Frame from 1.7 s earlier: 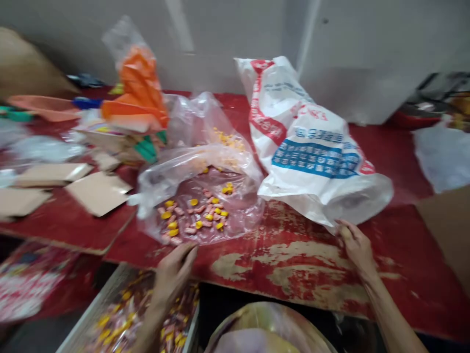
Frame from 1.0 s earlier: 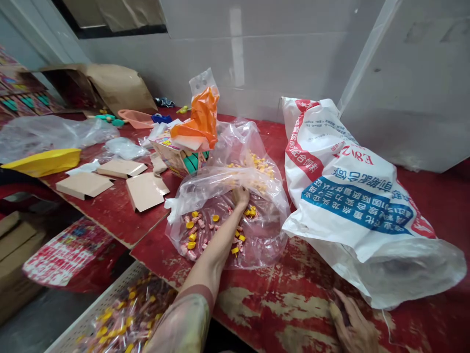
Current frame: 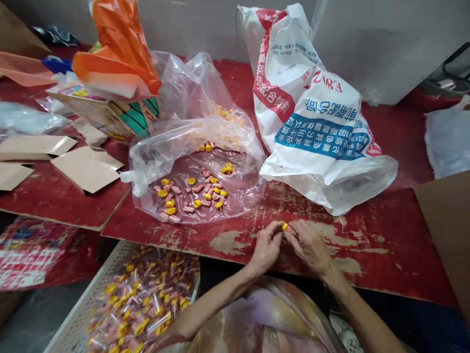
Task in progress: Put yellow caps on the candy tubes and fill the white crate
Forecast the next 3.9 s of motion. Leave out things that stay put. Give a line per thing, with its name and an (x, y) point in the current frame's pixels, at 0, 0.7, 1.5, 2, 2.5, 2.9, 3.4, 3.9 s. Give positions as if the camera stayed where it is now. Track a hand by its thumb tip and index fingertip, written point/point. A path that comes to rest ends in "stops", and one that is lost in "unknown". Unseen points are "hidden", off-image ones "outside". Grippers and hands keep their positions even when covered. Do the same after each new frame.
yellow cap with pink candy: (285, 227) (296, 235) hidden hidden hidden hidden hidden hidden
yellow cap with pink candy: hidden hidden hidden hidden hidden (234, 185) (275, 221) (288, 234)
clear plastic tube: hidden hidden hidden hidden (319, 227) (291, 213) (286, 223) hidden
left hand: (285, 233)/(289, 226) (254, 209)/(262, 207) unknown
right hand: (287, 231)/(288, 232) (297, 235)/(300, 239) (349, 194)/(345, 191) (343, 178)/(354, 178) (317, 227)/(323, 217) (296, 212)/(298, 206) (283, 227)/(281, 220) (296, 236)/(292, 239)

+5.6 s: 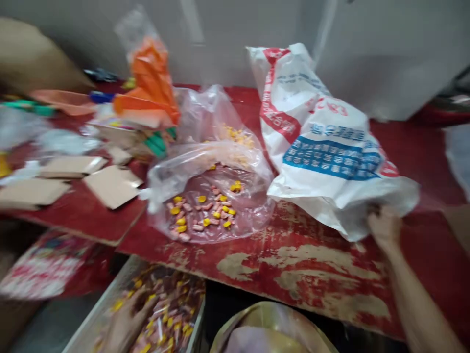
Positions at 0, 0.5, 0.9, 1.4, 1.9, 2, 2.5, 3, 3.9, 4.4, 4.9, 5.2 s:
yellow cap with pink candy: hidden hidden hidden (216, 178) (268, 227) (272, 230) (297, 252) (296, 253) hidden hidden hidden hidden
yellow cap with pink candy: hidden hidden hidden hidden hidden hidden hidden hidden hidden hidden (207, 172) (266, 222)

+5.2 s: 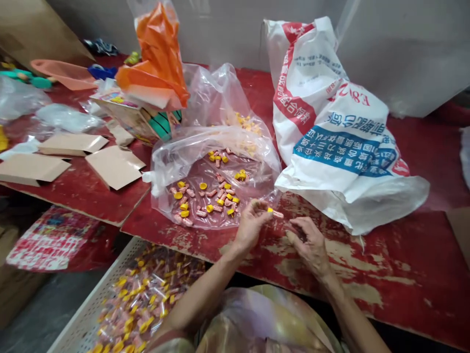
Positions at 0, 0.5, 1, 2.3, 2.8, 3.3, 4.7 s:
yellow cap with pink candy: (273, 212) (301, 240) hidden hidden hidden hidden hidden
clear plastic tube: (291, 227) (308, 246) hidden hidden hidden hidden hidden
yellow cap with pink candy: hidden hidden hidden hidden hidden (210, 156) (301, 243)
left hand: (272, 211)/(265, 205) (301, 251)/(309, 245) (279, 235)/(287, 227) (162, 259)/(165, 264) (217, 161)/(222, 159) (218, 165)/(218, 168) (302, 253)/(312, 250)
right hand: (293, 231)/(291, 222) (304, 246)/(303, 246) (314, 247)/(310, 252) (351, 203)/(355, 213) (354, 202)/(362, 209) unknown

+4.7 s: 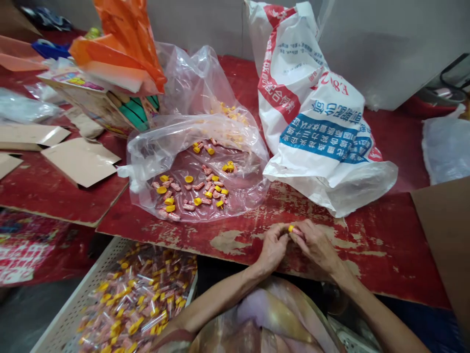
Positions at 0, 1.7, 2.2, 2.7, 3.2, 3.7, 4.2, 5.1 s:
yellow cap with pink candy: hidden hidden hidden (249, 181) (288, 229) hidden hidden hidden
clear plastic tube: hidden hidden hidden (351, 202) (299, 233) hidden hidden hidden
left hand: (292, 238)/(301, 234) (163, 236)/(167, 241) (218, 145)/(217, 148) (250, 183)/(245, 179) (291, 232)/(286, 226) unknown
right hand: (297, 234)/(294, 234) (339, 191)/(341, 199) unknown

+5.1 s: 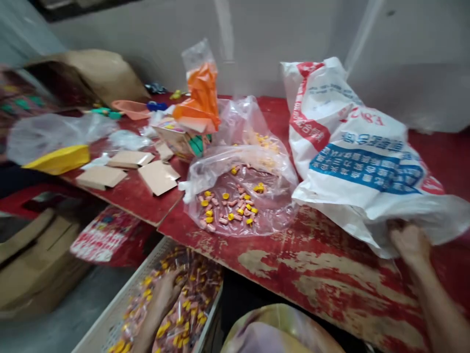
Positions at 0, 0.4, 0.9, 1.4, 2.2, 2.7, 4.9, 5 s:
yellow cap with pink candy: hidden hidden hidden (291, 223) (316, 254) (322, 265) hidden hidden
clear plastic tube: hidden hidden hidden (352, 247) (330, 262) hidden hidden hidden
clear plastic tube: hidden hidden hidden hidden hidden hidden (344, 260) (334, 247)
left hand: (193, 276)/(189, 278) (223, 201)/(226, 201) (234, 171)/(234, 171) (289, 224)/(287, 219) (316, 261)/(318, 252) (304, 259)/(314, 248) (239, 167)/(239, 171) (245, 177)/(245, 177)
right hand: (388, 218)/(389, 225) (369, 219)/(377, 222) (362, 231)/(364, 228) (349, 256)/(347, 240) (324, 263)/(323, 260) (332, 268)/(326, 270) (340, 268)/(341, 257) (332, 254)/(333, 243)

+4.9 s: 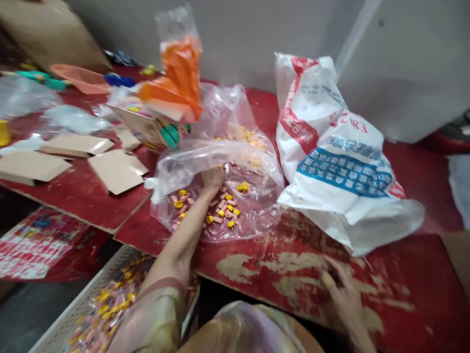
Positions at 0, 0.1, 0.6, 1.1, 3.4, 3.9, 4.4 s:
yellow cap with pink candy: hidden (225, 172) (281, 247) (297, 262) hidden hidden hidden
clear plastic tube: (325, 265) (316, 252) (300, 253) (305, 269) hidden hidden hidden
left hand: (222, 165)/(222, 169) (229, 177)/(228, 177) (281, 251)/(279, 246) (291, 269)/(304, 261) (236, 160)/(235, 160) (239, 164)/(236, 164) (284, 230)/(279, 224)
right hand: (322, 274)/(322, 261) (315, 260)/(315, 248) (306, 255)/(306, 247) (303, 271)/(299, 263) (345, 228)/(347, 236) (342, 226)/(345, 232) (352, 258)/(355, 251)

